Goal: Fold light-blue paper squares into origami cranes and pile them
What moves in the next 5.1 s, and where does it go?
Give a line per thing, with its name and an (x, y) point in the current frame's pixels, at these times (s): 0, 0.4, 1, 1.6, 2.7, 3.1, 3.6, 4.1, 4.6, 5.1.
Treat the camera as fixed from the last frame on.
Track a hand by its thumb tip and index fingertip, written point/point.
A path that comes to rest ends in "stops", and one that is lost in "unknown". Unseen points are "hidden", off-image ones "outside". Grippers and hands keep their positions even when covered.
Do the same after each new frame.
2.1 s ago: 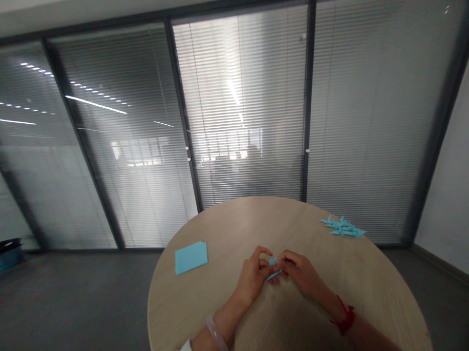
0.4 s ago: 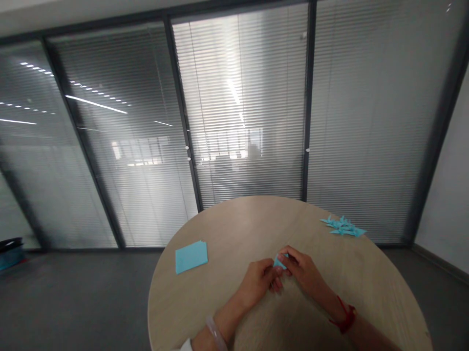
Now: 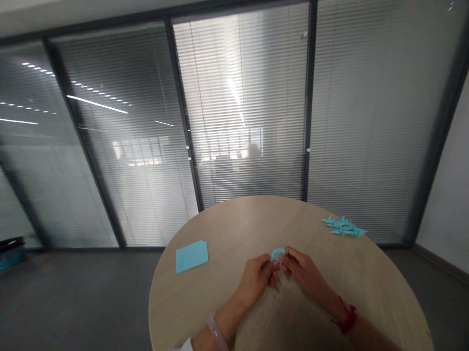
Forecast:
folded light-blue paper: (278, 255) (277, 254) (276, 253) (275, 255) (277, 261) (276, 259) (275, 265) (271, 260) (269, 260) (267, 259)
left hand: (277, 262)/(278, 274) (279, 260)/(278, 273) (279, 259)/(278, 267) (277, 258)/(276, 268) (274, 256)/(275, 266) (273, 255)/(274, 264) (276, 257)/(274, 267) (275, 257)/(274, 263) (273, 255)/(272, 261) (271, 252)/(269, 258)
right hand: (279, 255)/(287, 269) (279, 255)/(286, 268) (279, 257)/(284, 269) (276, 259)/(283, 271) (280, 253)/(285, 267) (277, 257)/(284, 268) (274, 262)/(282, 273) (273, 265)/(280, 278) stops

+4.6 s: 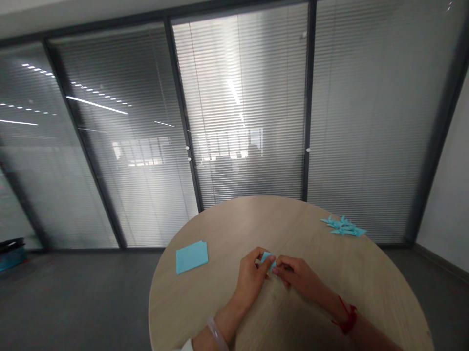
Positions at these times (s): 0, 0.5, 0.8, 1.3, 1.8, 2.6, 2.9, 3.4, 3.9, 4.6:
folded light-blue paper: (269, 260) (267, 259) (267, 259) (267, 259) (269, 257) (279, 263) (278, 263) (276, 258) (278, 259) (275, 265)
left hand: (273, 256)/(272, 262) (271, 253)/(269, 258) (269, 251)/(268, 258) (270, 252)/(269, 258) (267, 248)/(267, 254) (285, 271)/(281, 273) (285, 270)/(282, 278) (283, 267)/(282, 272) (284, 268)/(284, 273) (277, 272)/(279, 273)
right hand: (272, 268)/(278, 279) (272, 268)/(277, 278) (272, 268)/(276, 277) (272, 269)/(276, 277) (278, 257)/(280, 266) (282, 251)/(282, 257) (281, 253)/(280, 258) (281, 254)/(281, 264) (281, 256)/(283, 266) (277, 267)/(278, 263)

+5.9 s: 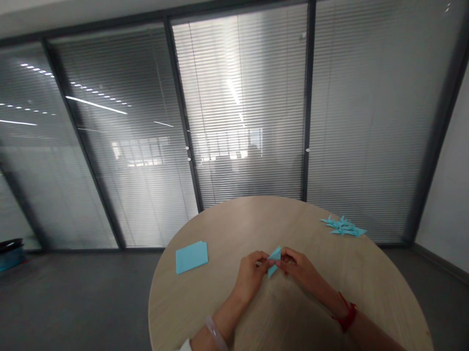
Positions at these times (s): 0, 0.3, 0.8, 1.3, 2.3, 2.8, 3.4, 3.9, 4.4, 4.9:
folded light-blue paper: (274, 260) (274, 259) (275, 260) (274, 259) (267, 269) (268, 274) (269, 277) (271, 273) (275, 269) (268, 260)
left hand: (274, 261)/(275, 266) (274, 260)/(275, 265) (274, 258)/(274, 268) (269, 253)/(273, 265) (272, 255)/(275, 265) (275, 260)/(274, 274) (276, 262)/(276, 277) (271, 253)/(278, 272) (282, 267)/(283, 274) (274, 257)/(272, 270)
right hand: (276, 262)/(277, 264) (276, 261)/(277, 266) (277, 260)/(283, 268) (278, 258)/(283, 267) (273, 285)/(267, 273) (272, 284)/(268, 277) (270, 285)/(269, 280) (274, 264)/(276, 273) (277, 258)/(278, 265) (275, 261)/(279, 264)

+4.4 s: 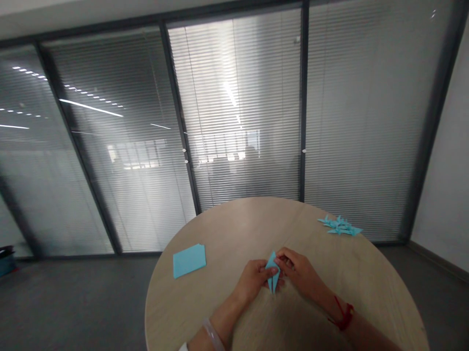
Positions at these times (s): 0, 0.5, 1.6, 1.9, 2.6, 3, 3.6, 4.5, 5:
folded light-blue paper: (273, 271) (266, 262) (272, 260) (269, 262) (265, 261) (265, 262) (267, 263) stops
left hand: (280, 268)/(281, 275) (272, 258)/(270, 272) (274, 258)/(280, 271) (277, 265)/(274, 257) (271, 258)/(263, 247) (272, 260)/(268, 255) (274, 262)/(267, 250) (272, 259)/(265, 246) (272, 261)/(268, 252)
right hand: (275, 260)/(276, 266) (273, 263)/(277, 266) (272, 267)/(274, 277) (271, 267)/(278, 283) (274, 265)/(279, 274) (276, 263)/(280, 272) (275, 266)/(281, 277) (274, 268)/(280, 279) (274, 268)/(278, 275)

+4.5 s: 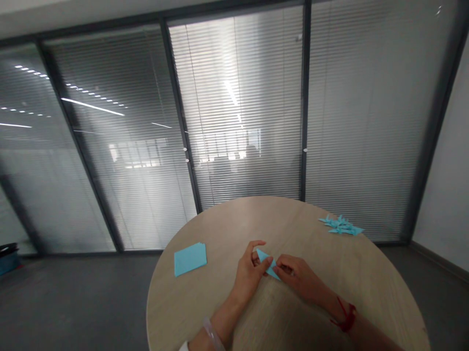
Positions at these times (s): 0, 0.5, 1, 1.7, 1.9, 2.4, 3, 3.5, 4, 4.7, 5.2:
folded light-blue paper: (267, 264) (268, 265) (268, 265) (269, 267) (270, 269) (271, 276) (272, 264) (273, 263) (275, 262) (276, 277) (270, 263)
left hand: (272, 258)/(265, 245) (272, 259)/(268, 251) (272, 259)/(268, 251) (272, 260)/(268, 250) (272, 260)/(269, 252) (273, 261)/(275, 253) (274, 255)/(270, 250) (275, 258)/(272, 259) (278, 262)/(276, 263) (282, 272)/(281, 280) (271, 255)/(274, 265)
right hand: (274, 267)/(280, 278) (275, 267)/(278, 274) (275, 267)/(279, 275) (273, 265)/(278, 276) (272, 265)/(280, 276) (273, 277)/(280, 286) (276, 263)/(285, 277) (277, 260)/(284, 273) (279, 255)/(284, 267) (278, 264)/(279, 275) (272, 271)/(271, 269)

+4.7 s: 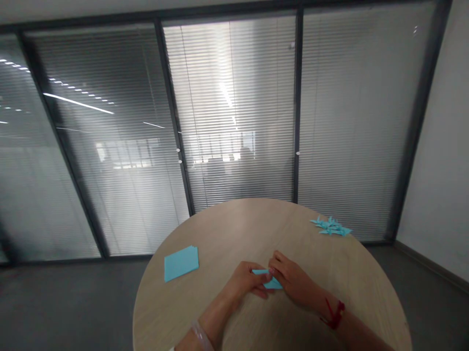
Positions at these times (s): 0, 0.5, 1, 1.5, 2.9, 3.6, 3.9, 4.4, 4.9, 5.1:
folded light-blue paper: (268, 280) (263, 266) (263, 264) (262, 263) (266, 260) (264, 265) (263, 266) (267, 270) stops
left hand: (274, 275)/(274, 283) (264, 258)/(267, 267) (265, 259)/(268, 269) (268, 262)/(268, 268) (270, 266)/(269, 266) (269, 269)/(269, 271) (268, 269)/(268, 270) (271, 269)/(272, 275) (267, 263)/(270, 271) (267, 263)/(270, 270)
right hand: (270, 266)/(272, 278) (264, 274)/(264, 272) (265, 270)/(265, 270) (265, 267)/(266, 271) (270, 262)/(277, 248) (270, 262)/(263, 256) (270, 261)/(262, 257) (269, 261)/(267, 266) stops

